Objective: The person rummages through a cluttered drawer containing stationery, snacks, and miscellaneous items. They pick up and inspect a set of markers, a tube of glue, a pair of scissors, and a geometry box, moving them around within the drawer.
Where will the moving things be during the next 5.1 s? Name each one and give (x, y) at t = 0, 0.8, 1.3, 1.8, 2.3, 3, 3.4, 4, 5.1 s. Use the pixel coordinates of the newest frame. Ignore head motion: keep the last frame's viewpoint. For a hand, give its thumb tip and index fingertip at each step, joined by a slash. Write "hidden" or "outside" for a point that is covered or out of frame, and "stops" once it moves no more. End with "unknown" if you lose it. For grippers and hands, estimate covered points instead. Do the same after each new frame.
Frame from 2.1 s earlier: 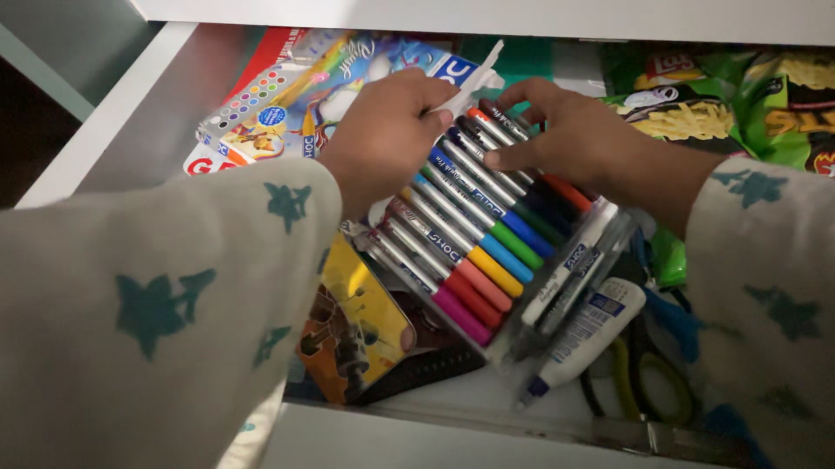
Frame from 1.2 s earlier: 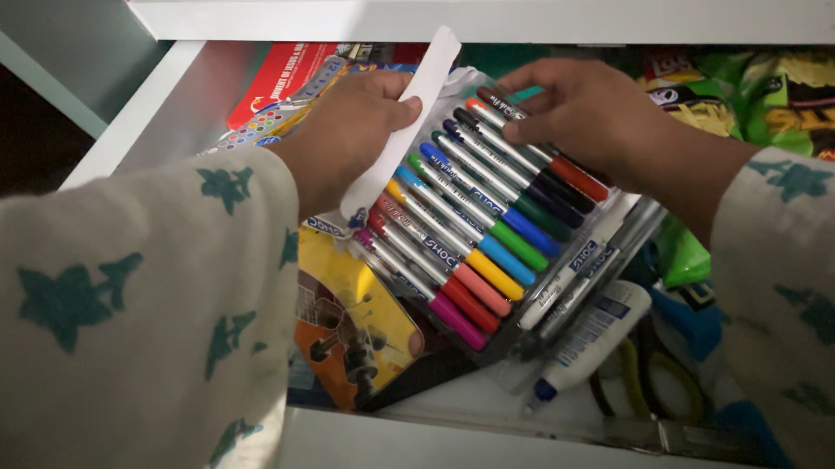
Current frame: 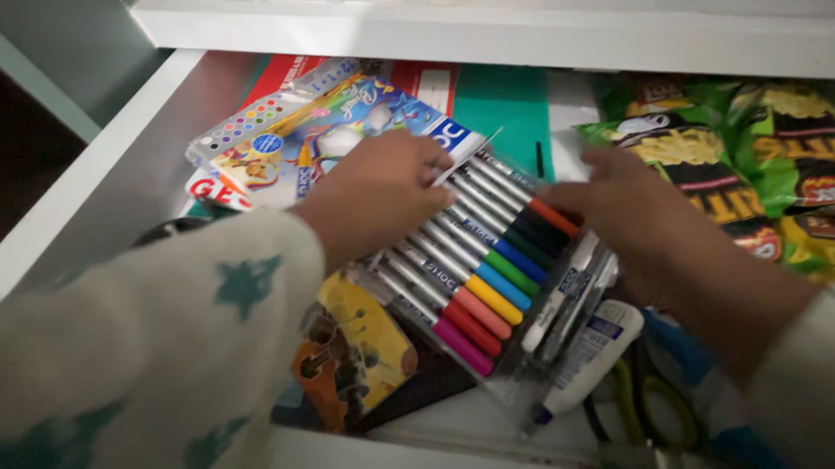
clear tray of colored markers: (485, 267) (505, 260) (491, 251) (461, 219) (486, 219) (478, 209) (500, 214) (519, 227) (497, 231)
DOMS brush pen box: (333, 143) (348, 135) (336, 119) (309, 98) (323, 115) (338, 119) (395, 132) (409, 140) (382, 153)
left hand: (453, 197)/(444, 169) (426, 233)/(434, 190) (417, 183)/(424, 168) (383, 131)/(394, 118) (389, 151)/(399, 140) (420, 145)/(423, 148) (462, 179)/(465, 177) (482, 195)/(490, 187) (468, 210)/(477, 198)
right hand: (550, 185)/(580, 166) (593, 255)/(610, 231) (601, 233)/(577, 222) (589, 229)/(567, 242) (575, 219)/(553, 229) (565, 206)/(537, 221) (569, 210)/(546, 219) (570, 212)/(552, 217) (573, 229)/(549, 221)

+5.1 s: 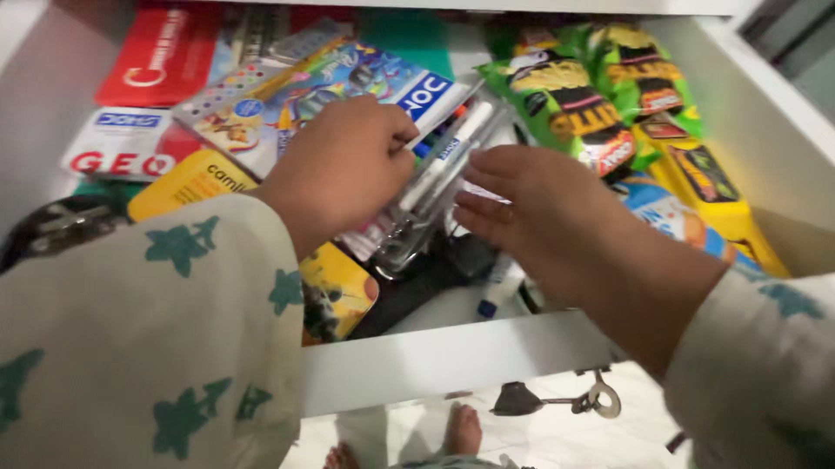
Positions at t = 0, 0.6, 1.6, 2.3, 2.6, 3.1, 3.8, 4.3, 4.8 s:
clear tray of colored markers: (431, 176) (460, 149) (431, 222) (361, 83) (349, 94) hidden hidden hidden hidden
DOMS brush pen box: (313, 111) (310, 89) (324, 93) (436, 131) (432, 148) (425, 148) (341, 147) (266, 146) (231, 90)
left hand: (404, 157)/(408, 148) (449, 101)/(445, 108) (496, 129)/(494, 132) (320, 123)/(325, 106) (336, 118)/(311, 140) (342, 106)/(334, 129) (229, 138)/(231, 134) (172, 137)/(166, 128) (182, 99)/(160, 99)
right hand: (494, 162)/(471, 162) (482, 162)/(538, 118) (461, 189)/(467, 168) (551, 151)/(521, 145) (568, 158)/(541, 155) (543, 164)/(530, 157) (483, 164)/(459, 171) (447, 172)/(454, 164) (450, 176)/(448, 168)

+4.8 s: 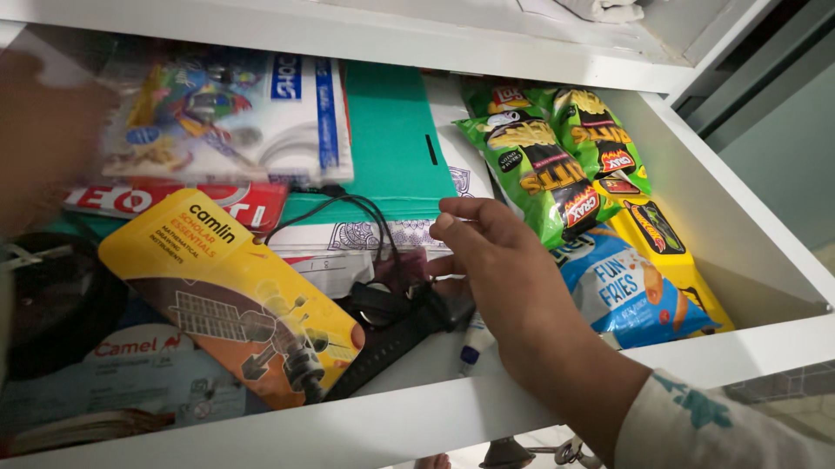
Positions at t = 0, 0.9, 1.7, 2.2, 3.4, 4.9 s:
DOMS brush pen box: (209, 120) (184, 87) (187, 96) stops
white glue bottle with blue cap: (476, 339) (476, 339) (476, 339) (459, 317) (519, 225) (495, 241)
left hand: (150, 125)/(122, 122) (240, 133)/(296, 123) (382, 337)/(373, 307) (374, 318)/(358, 278) (379, 313)/(373, 288) (419, 232)/(402, 239)
right hand: (444, 223)/(437, 211) (466, 225)/(446, 208) (466, 293)/(475, 257) (462, 296)/(468, 273) (569, 195)/(546, 215) (531, 196)/(512, 232)

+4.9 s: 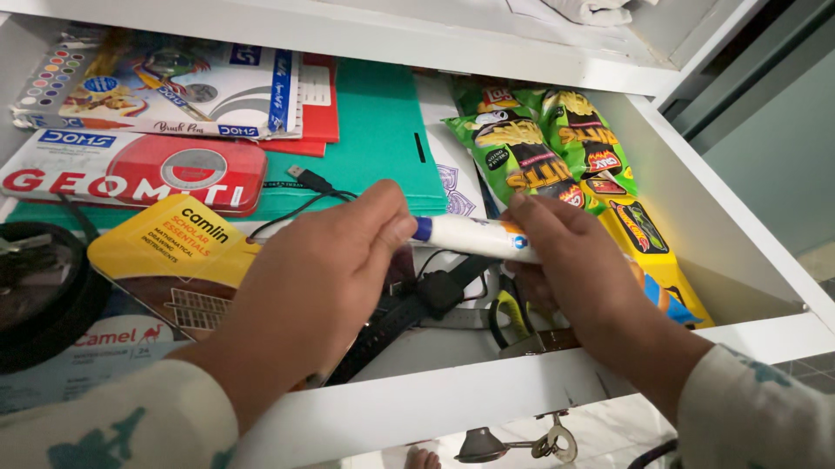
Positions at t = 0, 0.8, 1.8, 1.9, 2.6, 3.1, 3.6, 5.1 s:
white glue bottle with blue cap: (480, 237) (482, 234) (483, 231) (489, 226) (480, 236) (469, 252) (464, 268) (457, 272)
left hand: (405, 230)/(388, 236) (415, 228)/(390, 239) (413, 224)/(395, 230) (417, 227)/(402, 217) (409, 235)/(391, 225) (412, 243)/(397, 238) (430, 257)/(402, 255) (433, 253)/(405, 261)
right hand: (516, 194)/(497, 230) (526, 192)/(509, 235) (532, 193)/(510, 227) (533, 191)/(509, 226) (525, 196)/(508, 235) (445, 261)/(457, 249) (438, 281)/(440, 251) (432, 279)/(443, 257)

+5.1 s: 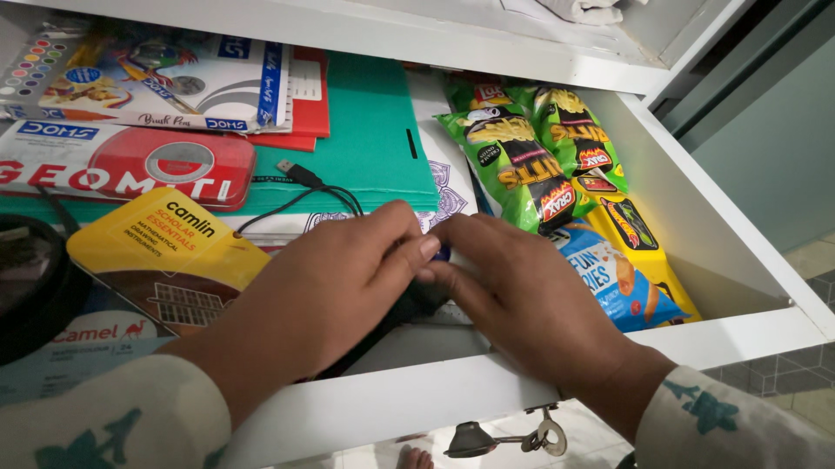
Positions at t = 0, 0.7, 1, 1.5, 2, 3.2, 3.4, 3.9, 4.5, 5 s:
white glue bottle with blue cap: (450, 264) (439, 242) (444, 238) (444, 235) (448, 227) (497, 269) (492, 270) (459, 274) (455, 294) (454, 304)
left hand: (427, 246)/(399, 254) (397, 237)/(401, 242) (343, 186)/(366, 189) (279, 154)/(373, 169) (329, 164)/(352, 175) (363, 209)/(368, 217) (362, 215)/(365, 224) (324, 197)/(327, 190) (258, 167)/(294, 175) (304, 161)/(358, 194)
right hand: (426, 273)/(438, 251) (430, 263)/(444, 249) (433, 255)/(446, 236) (435, 251)/(447, 231) (439, 244)/(453, 230) (532, 194)/(496, 190) (531, 197)/(496, 197) (514, 189)/(492, 200) (447, 246)/(453, 258) (438, 260)/(453, 245)

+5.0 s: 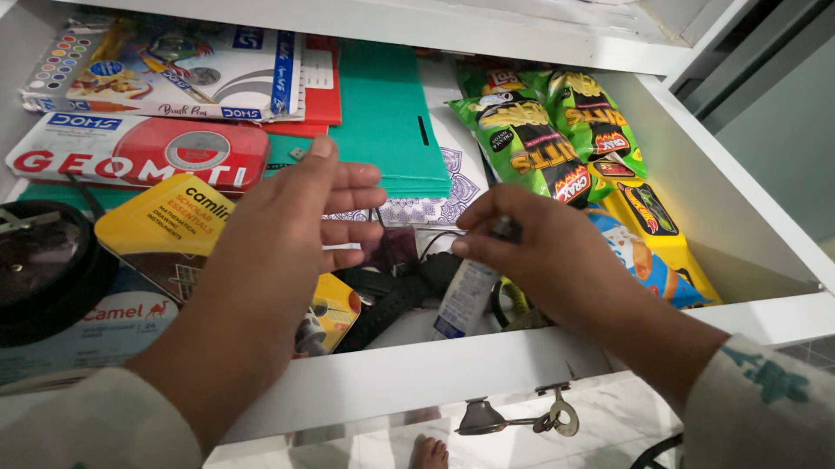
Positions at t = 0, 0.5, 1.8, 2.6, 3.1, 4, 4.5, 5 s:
black and green scissors: (509, 305) hidden hidden (520, 304) (514, 290) (527, 187) (460, 200) (437, 209)
left hand: (320, 146)/(374, 180) (607, 280)/(550, 170) (354, 238)/(359, 231) (438, 291)/(425, 272) (398, 251)/(413, 250) (423, 275)/(404, 264) (410, 277)/(374, 269) (382, 219)/(420, 191)
right hand: (454, 246)/(469, 232) (570, 82)/(467, 83) (355, 209)/(383, 274) (507, 292)/(536, 252) (507, 289)/(528, 257) (562, 230)/(553, 195) (481, 243)/(477, 208) (471, 252)/(460, 211)

